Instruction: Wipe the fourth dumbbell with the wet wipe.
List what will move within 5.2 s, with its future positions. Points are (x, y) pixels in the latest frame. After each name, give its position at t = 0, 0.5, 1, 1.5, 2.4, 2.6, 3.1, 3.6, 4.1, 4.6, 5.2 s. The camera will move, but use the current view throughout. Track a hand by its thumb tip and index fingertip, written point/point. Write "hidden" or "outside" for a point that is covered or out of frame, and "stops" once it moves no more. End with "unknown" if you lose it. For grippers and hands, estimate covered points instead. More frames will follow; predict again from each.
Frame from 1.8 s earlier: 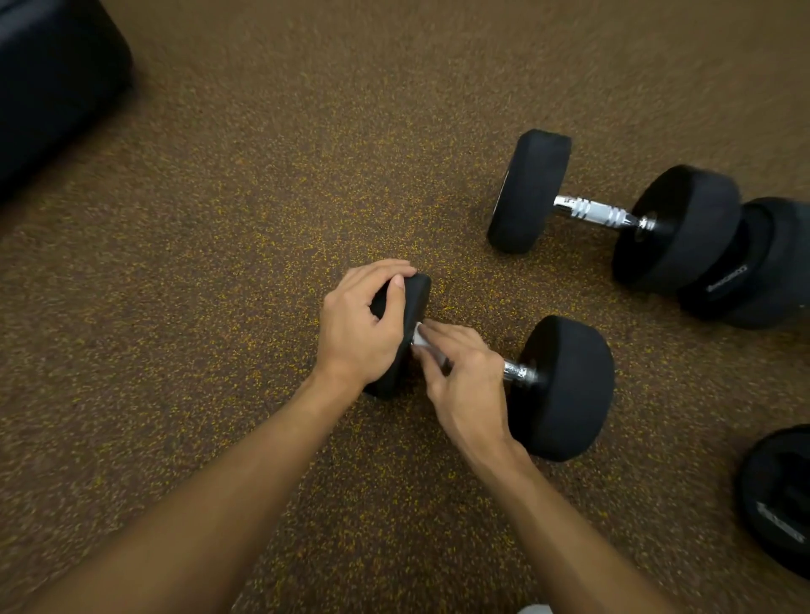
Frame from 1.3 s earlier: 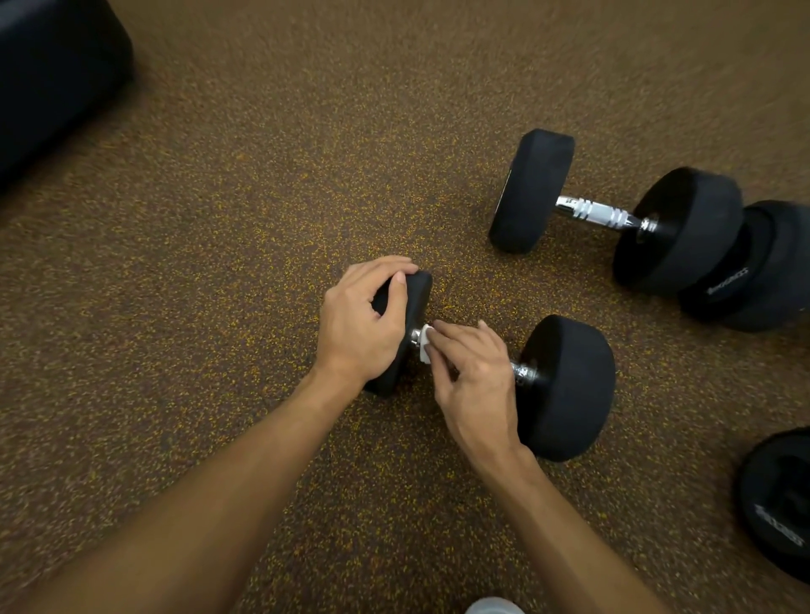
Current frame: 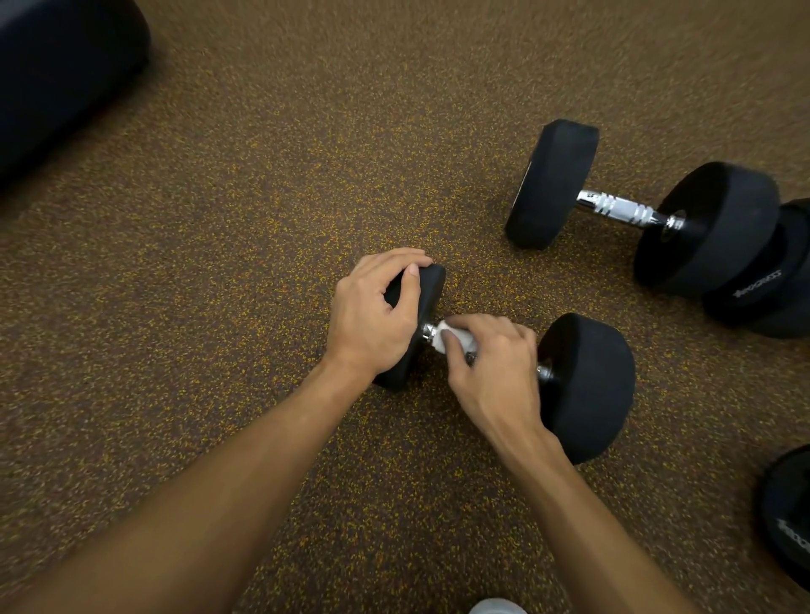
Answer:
white wet wipe: (453, 338) (435, 330) (440, 337) (440, 337) (440, 340) (438, 340) (440, 340) (451, 340) (431, 334) (444, 340) (456, 339)

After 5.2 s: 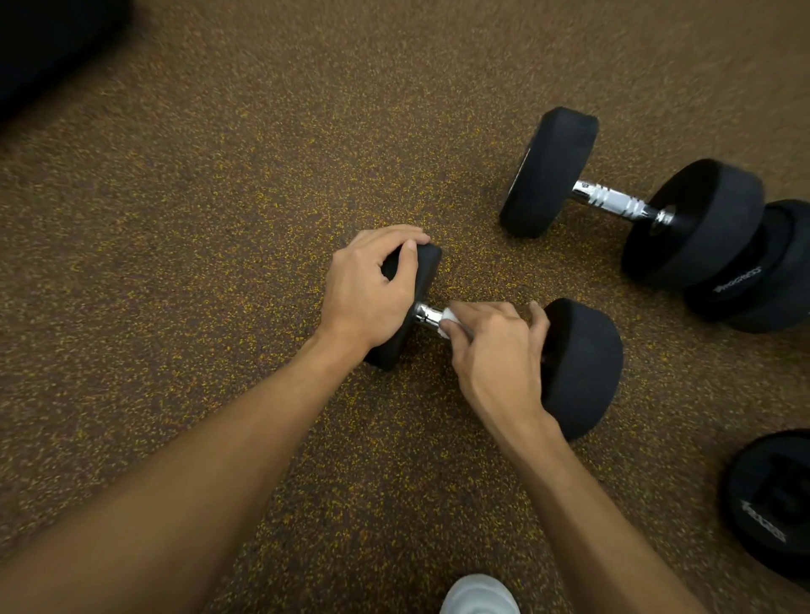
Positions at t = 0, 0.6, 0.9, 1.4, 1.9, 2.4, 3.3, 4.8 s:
white wet wipe: (449, 322) (463, 326) (465, 328) (454, 326) (467, 329) (465, 328) (457, 326) (459, 323)
right hand: (451, 318)/(446, 318) (465, 317)/(458, 324) (473, 324)/(466, 327) (464, 336)/(458, 336) (472, 331)/(470, 307) (479, 328)/(467, 329) (468, 327)/(461, 320) (472, 326)/(468, 304)

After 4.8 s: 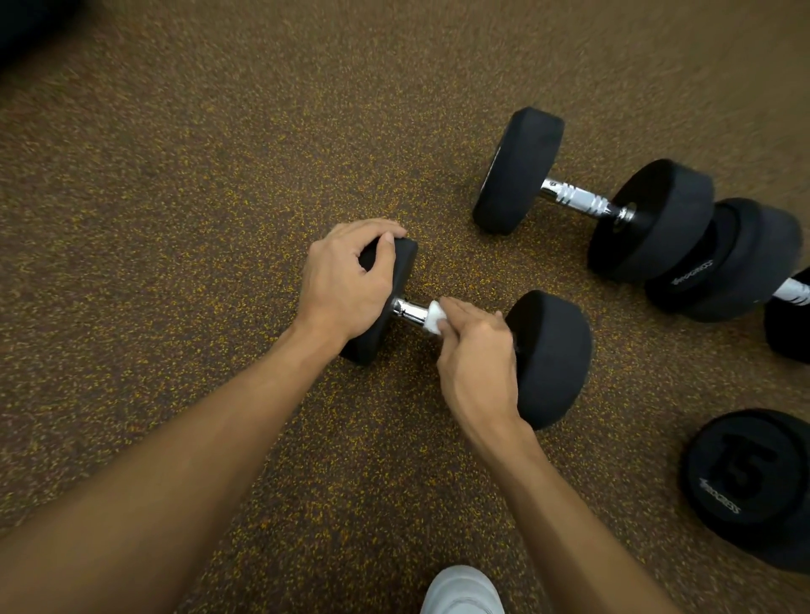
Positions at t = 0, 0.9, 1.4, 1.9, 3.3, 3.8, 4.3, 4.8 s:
white wet wipe: (435, 318) (456, 322) (468, 329) (470, 330) (489, 333) (477, 329) stops
left hand: (385, 233)/(402, 231) (433, 300)/(453, 270) (458, 326)/(470, 314) (455, 327)/(467, 312) (485, 320)/(487, 318) (471, 310)/(473, 312) (461, 336)/(468, 319) (452, 333)/(460, 311)
right hand: (448, 320)/(444, 299) (531, 297)/(524, 288) (542, 290)/(531, 284) (544, 288)/(532, 281) (545, 286)/(534, 280) (546, 285)/(534, 278) (548, 283)/(534, 277) (549, 279)/(537, 276)

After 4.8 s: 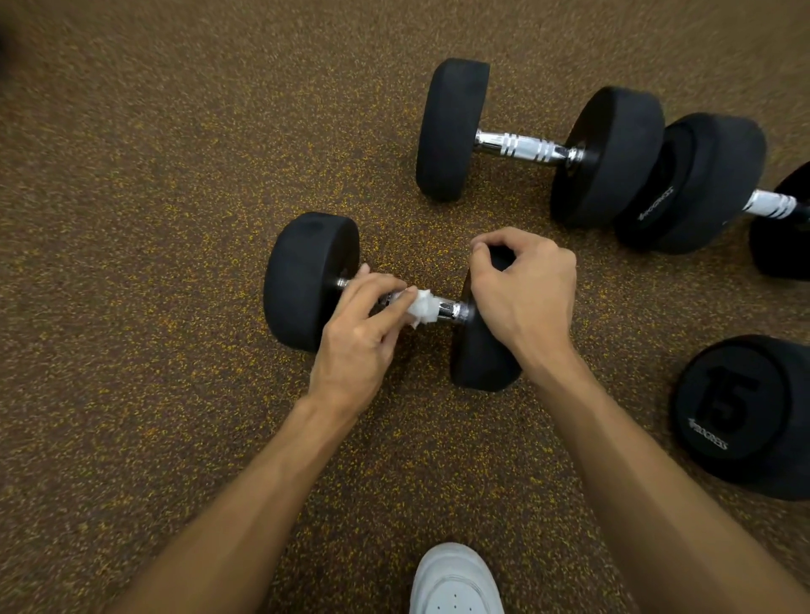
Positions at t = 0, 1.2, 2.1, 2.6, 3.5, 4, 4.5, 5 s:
white wet wipe: (423, 306) (432, 309) (408, 299) (435, 302) (458, 305) (456, 306) (460, 303) (435, 298)
left hand: (402, 312)/(405, 288) (416, 311)/(427, 277) (407, 301)/(424, 265) (429, 297)/(434, 281) (452, 302)/(459, 289) (453, 297)/(462, 286) (455, 293)/(460, 285) (435, 287)/(441, 280)

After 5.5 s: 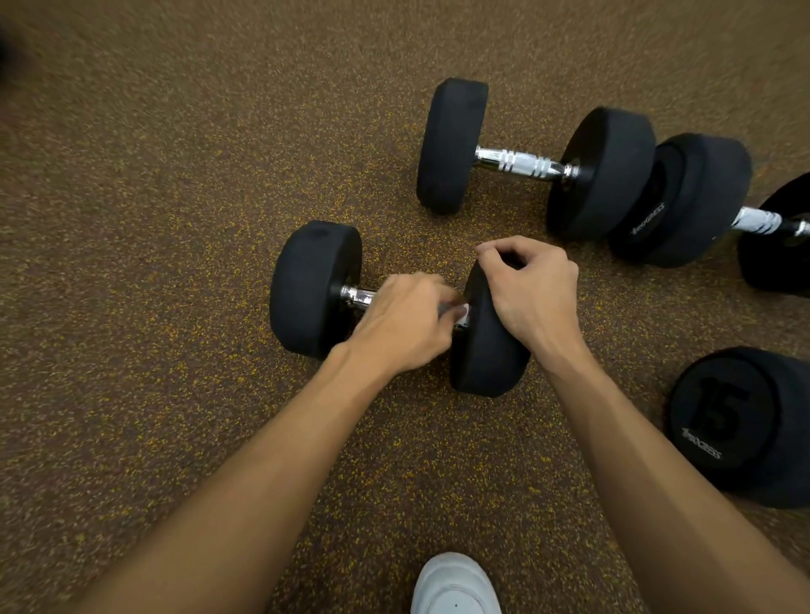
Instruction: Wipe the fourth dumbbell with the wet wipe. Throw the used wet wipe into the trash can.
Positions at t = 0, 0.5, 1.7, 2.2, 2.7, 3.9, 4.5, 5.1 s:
white wet wipe: (458, 313) (455, 317) (459, 315) (448, 312) (451, 305) (444, 300) (487, 209) outside
left hand: (459, 304)/(460, 300) (446, 321)/(453, 307) (444, 320)/(451, 301) (434, 317)/(437, 298) (443, 295)/(448, 287) (443, 295)/(452, 283) (480, 198)/(488, 190) unknown
right hand: (491, 243)/(480, 248) (491, 242)/(480, 248) (490, 236)/(481, 244) (489, 234)/(480, 244) (489, 234)/(478, 242) (491, 235)/(479, 244) (541, 201)/(528, 184) outside

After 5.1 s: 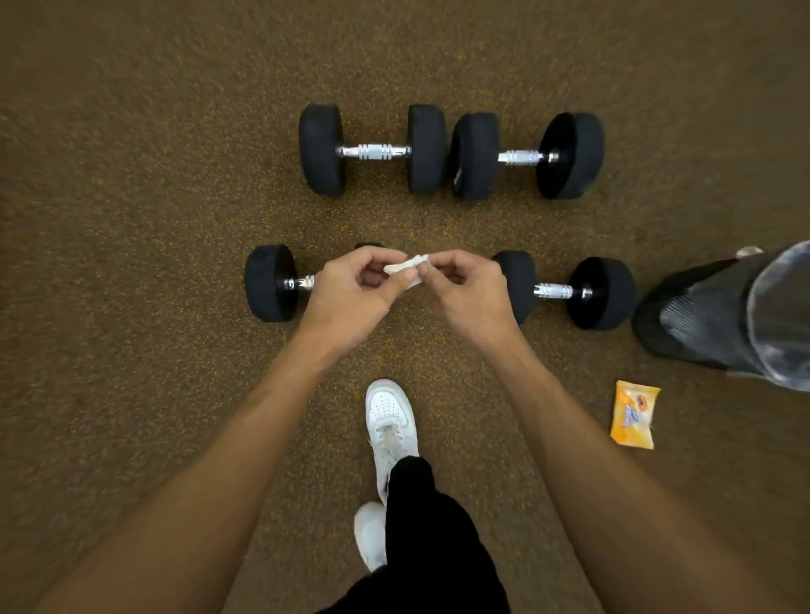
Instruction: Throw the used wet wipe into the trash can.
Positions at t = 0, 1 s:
white wet wipe: (406, 267) outside
left hand: (409, 271)/(407, 259) outside
right hand: (421, 264)/(418, 263) outside

